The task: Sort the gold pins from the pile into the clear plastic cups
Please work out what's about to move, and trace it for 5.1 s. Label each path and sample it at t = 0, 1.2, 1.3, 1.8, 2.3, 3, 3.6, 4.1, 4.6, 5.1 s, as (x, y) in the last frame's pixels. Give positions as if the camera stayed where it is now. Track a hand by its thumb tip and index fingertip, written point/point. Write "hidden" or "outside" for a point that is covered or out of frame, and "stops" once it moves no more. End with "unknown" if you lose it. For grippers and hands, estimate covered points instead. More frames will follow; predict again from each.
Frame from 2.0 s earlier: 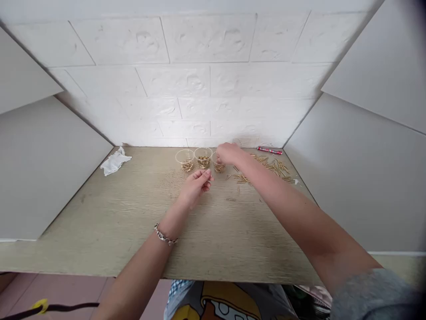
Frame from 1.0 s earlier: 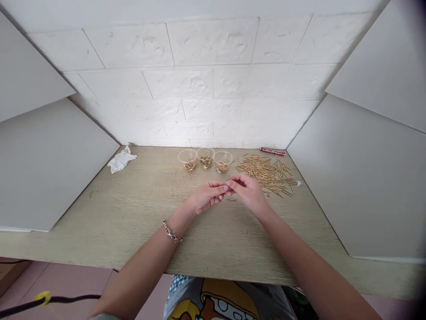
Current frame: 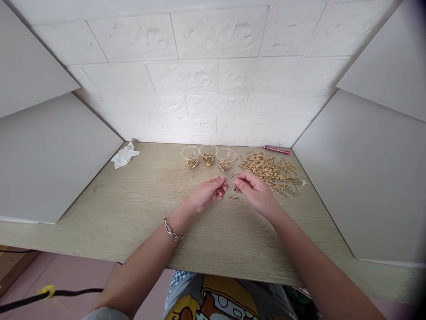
left hand: (228, 178)/(226, 186) (231, 183)/(233, 187) (231, 183)/(232, 187) (231, 183)/(231, 188) (230, 183)/(232, 189) (230, 185)/(229, 187) (230, 187)/(233, 187) stops

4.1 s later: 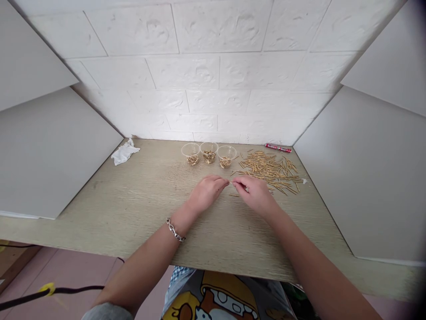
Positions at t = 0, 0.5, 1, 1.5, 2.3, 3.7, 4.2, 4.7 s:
gold pin: (229, 182) (228, 183) (227, 183) (227, 182) (225, 173) (226, 181) (226, 181) (227, 177)
left hand: (228, 186)/(229, 185) (226, 187)/(225, 188) (227, 186)/(226, 188) (227, 185)/(225, 187) (229, 176)/(232, 179) (224, 181)/(229, 185) (223, 182)/(228, 182) (229, 180)/(232, 182)
right hand: (236, 184)/(230, 186) (234, 184)/(229, 187) (233, 184)/(228, 185) (232, 184)/(228, 186) (233, 181)/(228, 170) (230, 181)/(232, 187) (231, 182)/(233, 188) (234, 180)/(228, 179)

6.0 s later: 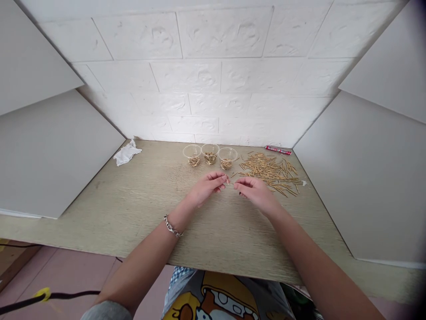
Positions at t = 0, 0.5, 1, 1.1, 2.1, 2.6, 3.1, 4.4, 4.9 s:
gold pin: (228, 180) (230, 182) (230, 184) (230, 184) (231, 188) (233, 190) (233, 193) (232, 186) (232, 184)
gold pin: (226, 182) (230, 185) (230, 186) (230, 187) (232, 190) (234, 192) (235, 194) (234, 187) (234, 186)
left hand: (229, 178)/(228, 180) (231, 182)/(231, 184) (232, 182)/(232, 184) (232, 183)/(232, 184) (234, 185)/(232, 189) (237, 188)/(235, 193) (238, 195)/(239, 195) (232, 187)/(235, 186) (234, 187)/(233, 177)
right hand: (234, 186)/(233, 188) (233, 183)/(236, 180) (231, 185)/(235, 181) (231, 185)/(235, 182) (235, 184)/(237, 175) (235, 185)/(234, 172) (235, 189)/(233, 169) (231, 192)/(230, 182) (234, 183)/(232, 183)

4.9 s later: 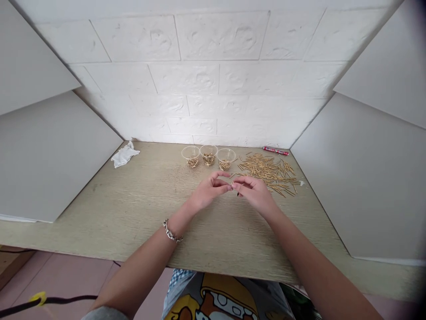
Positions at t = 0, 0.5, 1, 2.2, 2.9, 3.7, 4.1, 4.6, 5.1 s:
gold pin: hidden hidden hidden (191, 143) (231, 178) stops
gold pin: hidden hidden hidden (206, 142) (234, 176) (232, 180) stops
left hand: (233, 187)/(231, 177) (220, 175)/(223, 168) (202, 168)/(196, 166) (191, 144)/(188, 150) (235, 180)/(233, 180) (228, 178)/(227, 179) (229, 179)/(227, 180) stops
right hand: (232, 184)/(230, 184) (249, 174)/(247, 176) (240, 151)/(233, 150) (208, 140)/(210, 146) (233, 177)/(231, 178) (235, 182)/(232, 182) (233, 183)/(231, 183) (233, 184)/(231, 185) (233, 184)/(231, 187)

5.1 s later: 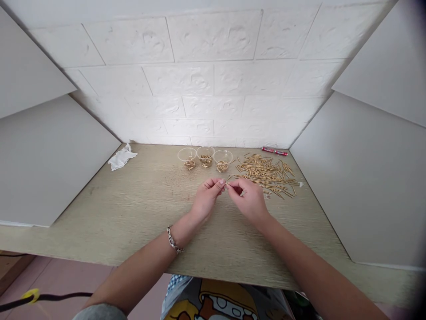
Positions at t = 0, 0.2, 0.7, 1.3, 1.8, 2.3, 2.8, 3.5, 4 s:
left hand: (225, 181)/(224, 185) (226, 181)/(225, 186) (226, 183)/(225, 186) (228, 186)/(225, 188) (226, 187)/(228, 186) (224, 186)/(227, 184) (225, 185)/(223, 195) stops

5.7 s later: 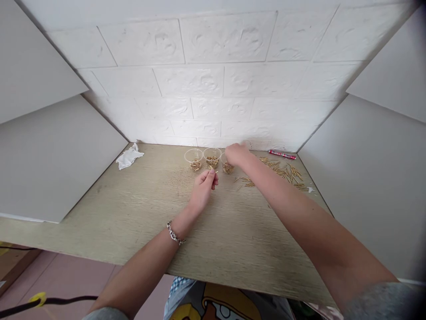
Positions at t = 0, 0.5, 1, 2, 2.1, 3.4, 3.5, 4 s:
gold pin: (216, 172) (218, 173) (218, 173) (231, 182) (232, 182) (231, 187) stops
gold pin: hidden hidden (226, 153) (237, 185) (239, 186) (235, 187) stops
left hand: (215, 169)/(217, 181) (216, 170)/(218, 182) (218, 170)/(221, 180) (231, 182)/(233, 190) (231, 181)/(232, 191) (231, 186)/(229, 197) stops
right hand: (229, 161)/(226, 158) (228, 164)/(228, 160) (230, 155)/(229, 160) (240, 185)/(236, 186) (241, 184)/(238, 186) (238, 188)/(236, 191) stops

